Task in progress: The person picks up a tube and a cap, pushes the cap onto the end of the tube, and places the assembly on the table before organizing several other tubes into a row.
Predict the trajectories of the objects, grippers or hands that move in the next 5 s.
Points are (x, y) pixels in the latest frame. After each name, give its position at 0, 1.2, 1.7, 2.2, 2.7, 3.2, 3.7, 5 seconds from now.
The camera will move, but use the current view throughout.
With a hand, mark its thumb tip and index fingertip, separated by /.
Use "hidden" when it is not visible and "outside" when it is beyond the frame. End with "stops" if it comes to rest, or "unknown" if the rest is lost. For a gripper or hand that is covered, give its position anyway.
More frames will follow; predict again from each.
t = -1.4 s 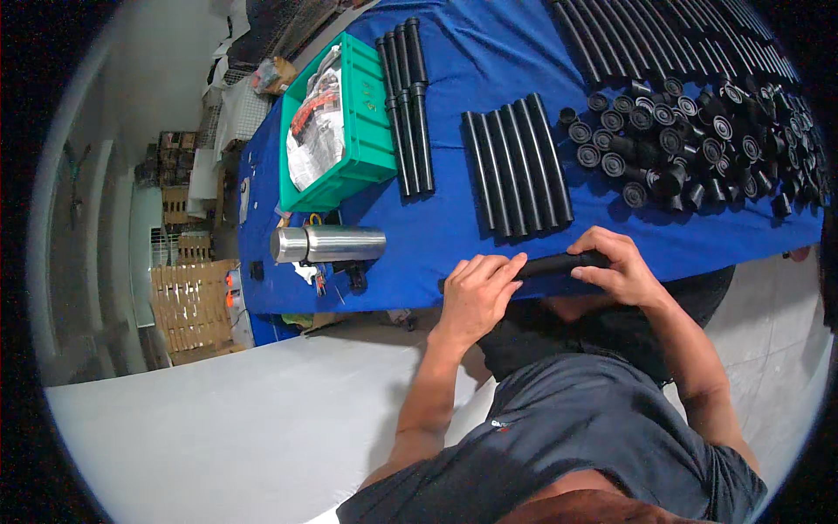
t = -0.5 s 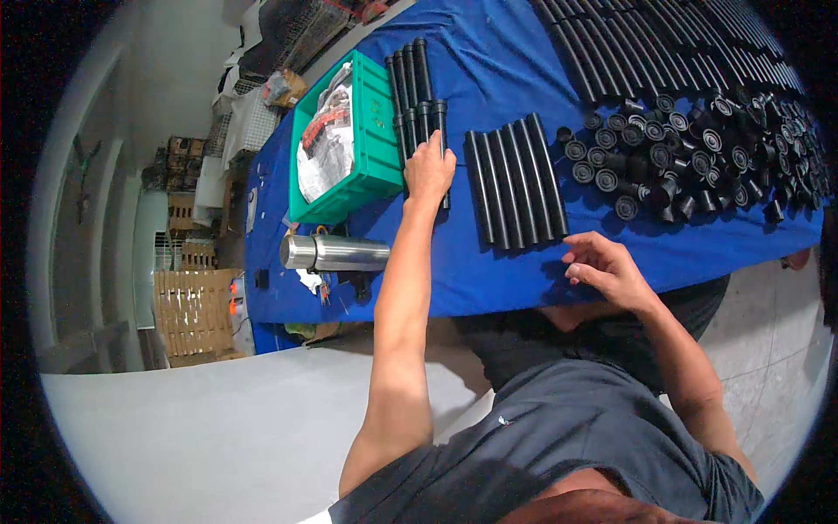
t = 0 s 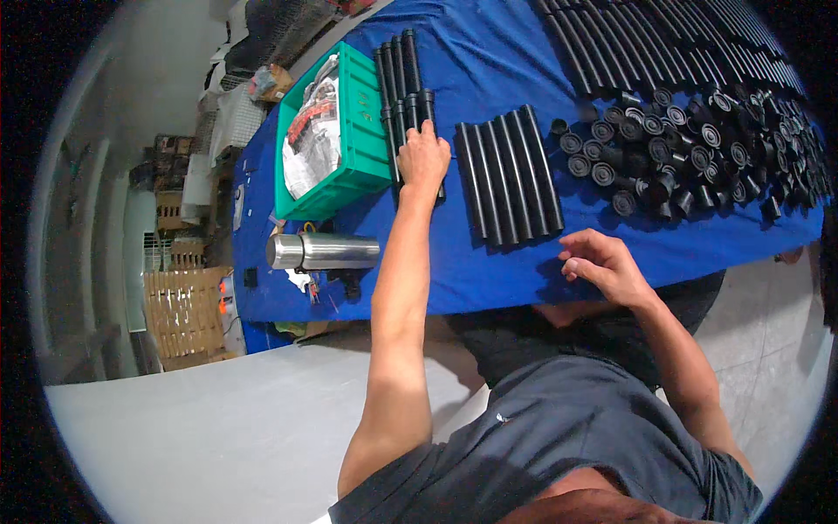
black plastic tube: (471, 181) (471, 181) (471, 181) (471, 181) (471, 181) (460, 176) (373, 198) (467, 242)
black plastic cap: (559, 127) (556, 126) (513, 138) (438, 257) (482, 245) (531, 232) (581, 219) (581, 219)
left hand: (438, 139)/(425, 126) (546, 134)/(560, 108) (502, 153)/(489, 131) (438, 264)/(421, 253) (470, 193)/(457, 181) (470, 185)/(448, 166) (409, 215)/(396, 202) (514, 245)/(516, 231)
right hand: (570, 261)/(561, 242) (567, 259)/(557, 244) (568, 262)/(559, 245) (567, 262)/(558, 249) (571, 258)/(561, 245) (572, 258)/(561, 245) (575, 258)/(565, 244) (572, 317)/(579, 299)

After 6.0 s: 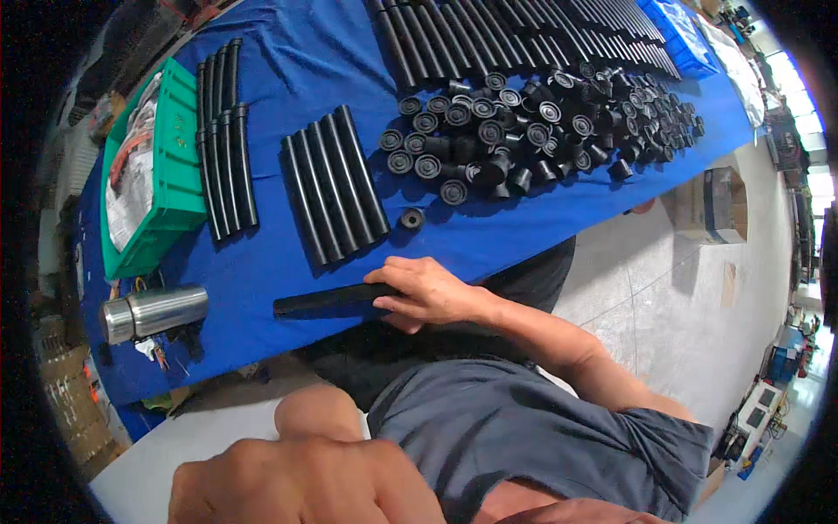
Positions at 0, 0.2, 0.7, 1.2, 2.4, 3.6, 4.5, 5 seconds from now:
black plastic tube: (338, 297) (342, 296) (343, 295) (345, 294) (357, 293) (365, 284) (354, 297) (357, 292)
right hand: (380, 303)/(371, 281) (385, 301)/(377, 278) (385, 301)/(375, 278) (388, 299)/(385, 272) (389, 297)/(372, 271) stops

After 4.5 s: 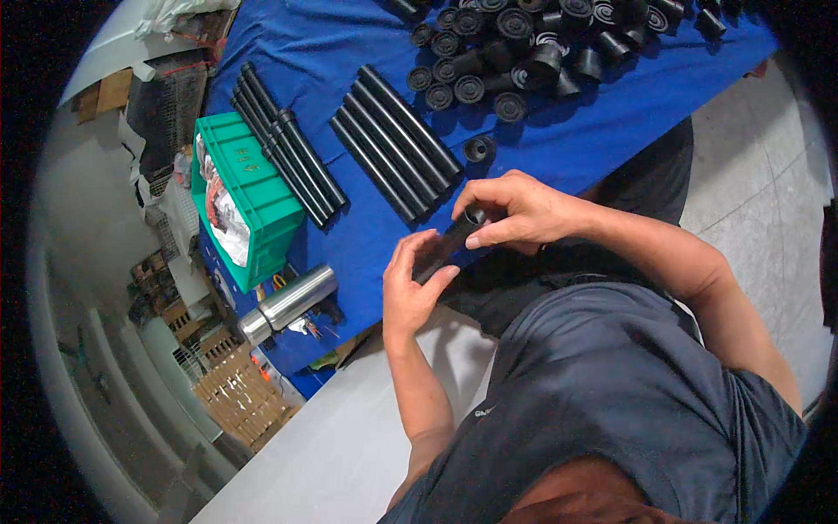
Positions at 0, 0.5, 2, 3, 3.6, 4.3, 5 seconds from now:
black plastic tube: (445, 246) (448, 241) (445, 237) (402, 255) (396, 254) (403, 254) (402, 253)
black plastic cap: (478, 149) (478, 149) (478, 149) (478, 149) (481, 213) stops
left hand: (449, 262)/(433, 232) (451, 261)/(439, 235) (442, 251)/(431, 224) (424, 251)/(413, 226) (418, 248)/(408, 225) (435, 240)/(420, 224) (437, 237)/(425, 222)
right hand: (474, 245)/(457, 219) (476, 243)/(456, 215) (474, 237)/(451, 214) (503, 160)/(496, 116) (492, 223)/(478, 193) (482, 226)/(466, 200) (486, 231)/(468, 204)

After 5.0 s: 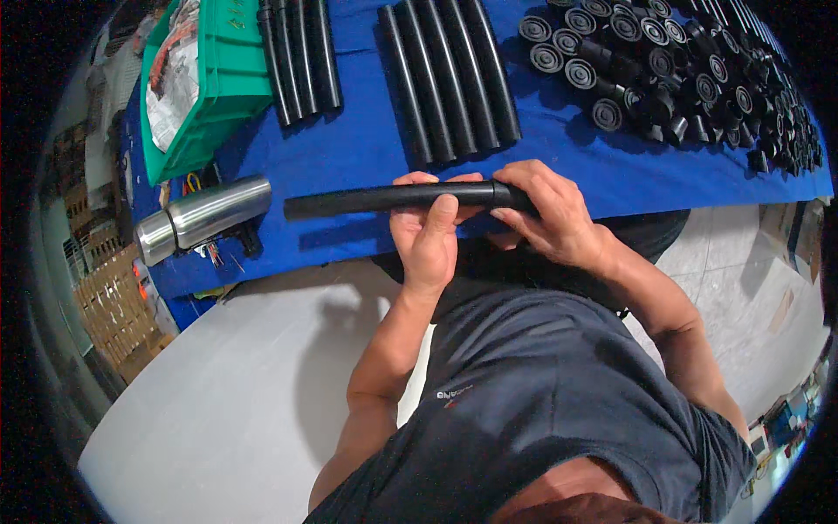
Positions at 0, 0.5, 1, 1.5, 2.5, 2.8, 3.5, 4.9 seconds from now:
black plastic tube: (390, 198) (390, 196) (434, 194) (435, 197) (432, 198) stops
black plastic cap: (511, 195) (509, 192) (549, 191) (549, 193) (547, 190) (545, 191) stops
left hand: (445, 196)/(430, 173) (451, 192)/(438, 175) (403, 204)/(410, 174) (411, 203)/(413, 175) (416, 207)/(410, 179) (414, 209)/(412, 179) (413, 210)/(406, 182) (417, 209)/(411, 176)
right hand: (499, 213)/(501, 178) (496, 205)/(498, 171) (532, 206)/(534, 171) (527, 205)/(531, 174) (524, 204)/(522, 171) (521, 204)/(523, 174) (518, 203)/(519, 177) (514, 206)/(515, 178)

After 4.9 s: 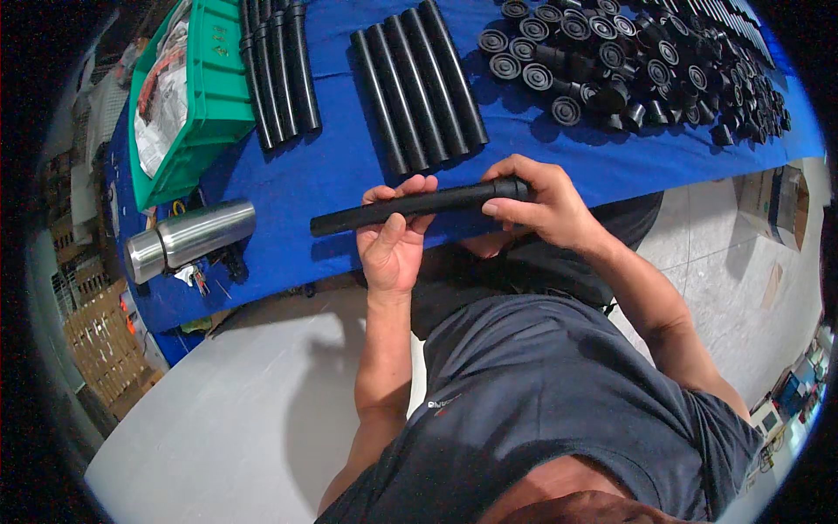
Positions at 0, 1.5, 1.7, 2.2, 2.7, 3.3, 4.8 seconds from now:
black plastic tube: (406, 206) (426, 198) (421, 198) (428, 201) (464, 219) (253, 67) outside
black plastic cap: (512, 190) (537, 187) (536, 185) (539, 175) (537, 192) outside outside
left hand: (398, 218)/(390, 188) (421, 215)/(414, 180) (421, 212)/(414, 180) (390, 219)/(389, 191) (444, 251)/(435, 214) (270, 57)/(239, 28) outside
right hand: (489, 207)/(489, 181) (500, 204)/(499, 183) (502, 204)/(501, 180) (513, 196)/(506, 172) (503, 217)/(492, 190) (438, 314)/(427, 294) (438, 301)/(423, 299)

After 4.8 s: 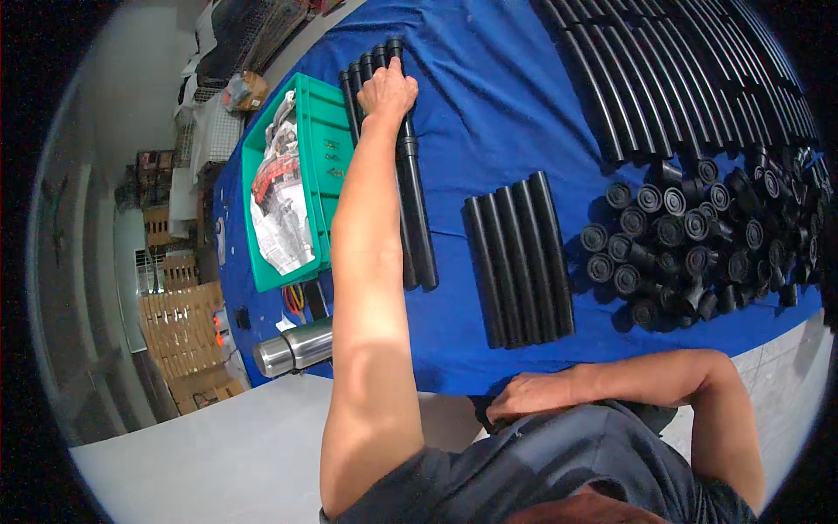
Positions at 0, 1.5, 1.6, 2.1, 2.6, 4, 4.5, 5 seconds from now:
black plastic tube: (488, 272) (464, 274) stops
left hand: (406, 77)/(394, 61) (470, 264)/(450, 249) (471, 262)/(450, 247) (475, 259)/(455, 245) stops
right hand: (507, 429)/(497, 423) (583, 381)/(591, 376) (662, 317)/(666, 312) (665, 223)/(660, 193) (599, 339)/(595, 320) (657, 197)/(651, 154) (637, 202)/(631, 167) (669, 152)/(653, 143)

